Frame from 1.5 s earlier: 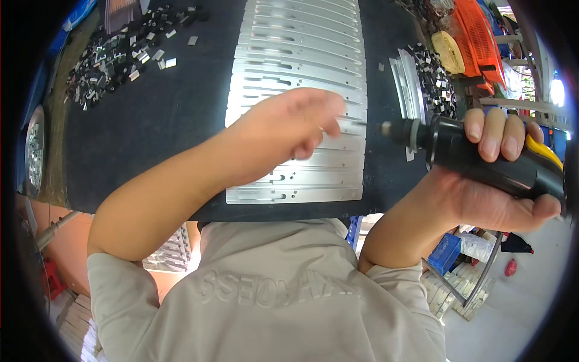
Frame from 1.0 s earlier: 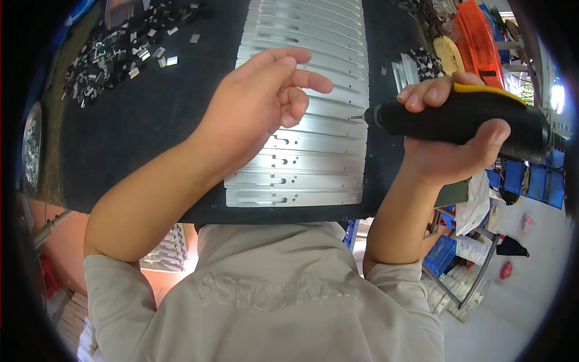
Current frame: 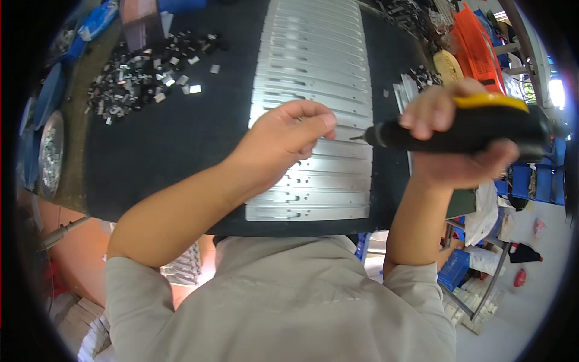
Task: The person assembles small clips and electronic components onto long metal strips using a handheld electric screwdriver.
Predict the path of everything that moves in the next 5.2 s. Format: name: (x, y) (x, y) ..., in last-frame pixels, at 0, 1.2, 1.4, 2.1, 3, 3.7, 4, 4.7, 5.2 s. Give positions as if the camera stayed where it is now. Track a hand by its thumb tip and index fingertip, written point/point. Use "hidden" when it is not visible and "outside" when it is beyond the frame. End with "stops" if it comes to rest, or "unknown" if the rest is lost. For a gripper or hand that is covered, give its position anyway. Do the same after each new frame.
black and yellow electric screwdriver: (461, 129) (468, 158) (477, 170) (465, 93) (444, 80) (520, 112) (513, 119) (496, 88) (450, 76)
left hand: (330, 120)/(330, 119) (332, 123)/(334, 145) (336, 121)/(352, 139) (309, 113)/(320, 116) (312, 111)/(317, 119) (318, 113)/(320, 121) (310, 102)/(316, 124) (289, 91)/(302, 94) (295, 109)/(311, 102)
right hand: (517, 170)/(462, 75) (487, 198)/(461, 85) (508, 202)/(482, 103) (444, 89)/(427, 65) (405, 88)/(396, 62) (529, 150)/(470, 35) (516, 165)/(454, 37) (502, 78)/(467, 38) (421, 64)/(415, 51)

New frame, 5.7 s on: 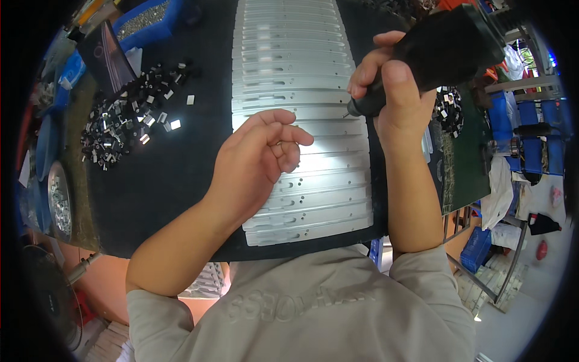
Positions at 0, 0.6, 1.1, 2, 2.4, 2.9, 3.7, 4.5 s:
black and yellow electric screwdriver: (430, 56) (463, 48) (486, 78) (429, 41) (408, 31) (426, 34) (503, 71) (411, 21)
left hand: (275, 125)/(293, 116) (289, 124)/(301, 120) (285, 127)/(303, 132) (281, 120)/(291, 129) (294, 127)/(296, 136) (291, 123)/(300, 127) (275, 119)/(304, 120) (278, 123)/(282, 99)
right hand: (388, 62)/(376, 38) (501, 55)/outside (529, 114)/outside (394, 36)/(383, 23) (359, 43)/(360, 25) (409, 47)/(369, 8) (531, 118)/outside (387, 14)/(377, 8)

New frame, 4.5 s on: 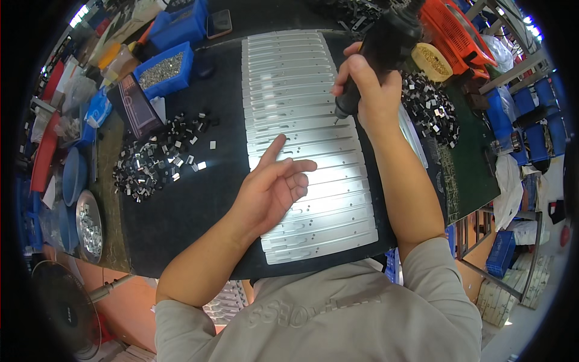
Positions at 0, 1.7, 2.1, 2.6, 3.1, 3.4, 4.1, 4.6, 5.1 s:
black and yellow electric screwdriver: (375, 56) hidden (526, 160) (541, 158) (530, 144) (526, 138) (475, 99) (476, 134) (483, 140)
left hand: (284, 160)/(287, 139) (146, 163)/(142, 150) (136, 93)/(136, 83) (174, 72)/(174, 71) (157, 42)/(160, 43) (168, 96)/(172, 92) (283, 148)/(288, 150) (289, 155)/(297, 170) (289, 159)/(301, 173)

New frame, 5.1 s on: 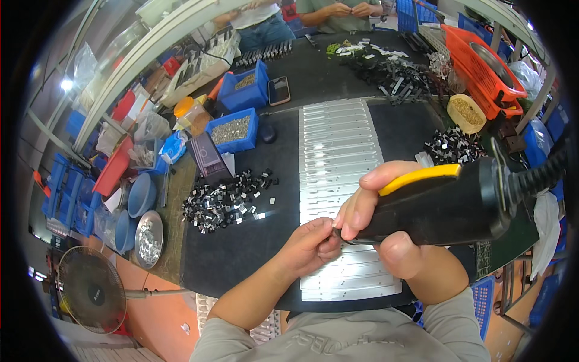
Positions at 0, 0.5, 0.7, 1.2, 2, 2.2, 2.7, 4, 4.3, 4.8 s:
black and yellow electric screwdriver: (430, 207) (482, 213) (501, 220) (516, 226) (521, 212) (452, 125) (375, 119) (391, 139) (462, 230) (431, 218)
handful of small metal screws: hidden (306, 217) (302, 216) (293, 209) (293, 205) (293, 203) (293, 209) hidden hidden hidden
left hand: (327, 218)/(336, 229) (308, 205)/(320, 197) (305, 203)/(314, 196) (296, 196)/(302, 190) (300, 191)/(307, 183) (291, 189)/(299, 187) (291, 194)/(300, 193) (310, 193)/(318, 191) (294, 177)/(301, 177) (291, 179)/(293, 178)
right hand: (388, 247)/(366, 169) (500, 255)/(456, 143) (532, 276)/(515, 138) (541, 296)/(547, 150) (541, 231)/(509, 130) (538, 193)/(416, 66) (377, 107)/(361, 113) (373, 149)/(368, 130) (446, 227)/(451, 209) (410, 236)/(424, 219)

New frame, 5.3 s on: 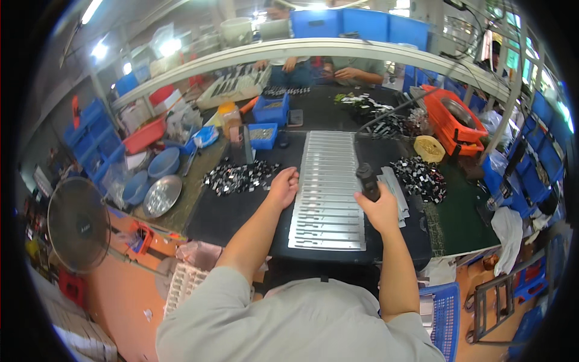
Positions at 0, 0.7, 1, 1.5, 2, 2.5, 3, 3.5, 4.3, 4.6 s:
black and yellow electric screwdriver: (368, 183) (363, 208) (392, 220) (377, 138) (339, 137) (345, 135) (333, 133) (335, 135) (332, 139) (331, 140)
left hand: (293, 169)/(294, 169) (290, 172)/(292, 172) (295, 169)/(297, 170) (318, 172)/(323, 173) (319, 171)/(324, 178) (318, 170)/(323, 180) (311, 171)/(314, 178) (305, 166)/(308, 174) stops
right hand: (358, 195)/(368, 189) (355, 218)/(365, 201) (371, 226)/(381, 208) (380, 136)/(372, 120) (338, 138)/(334, 124) (349, 129)/(342, 120) (318, 133)/(327, 120) (321, 136)/(325, 124) (311, 144)/(317, 130) (310, 147)/(315, 131)

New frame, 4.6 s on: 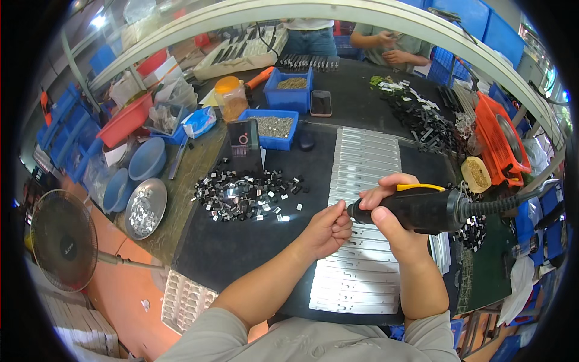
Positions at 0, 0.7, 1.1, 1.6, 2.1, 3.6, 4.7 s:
black and yellow electric screwdriver: (413, 209) (419, 209) (479, 225) (503, 222) hidden (505, 226) hidden
left hand: (341, 200)/(343, 212) (334, 196)/(348, 210) (336, 200)/(350, 197) (325, 201)/(333, 194) (321, 198)/(328, 193) stops
right hand: (374, 211)/(386, 180) (377, 210)/(388, 178) (482, 232)/(475, 176) (523, 212)/(512, 174) unknown

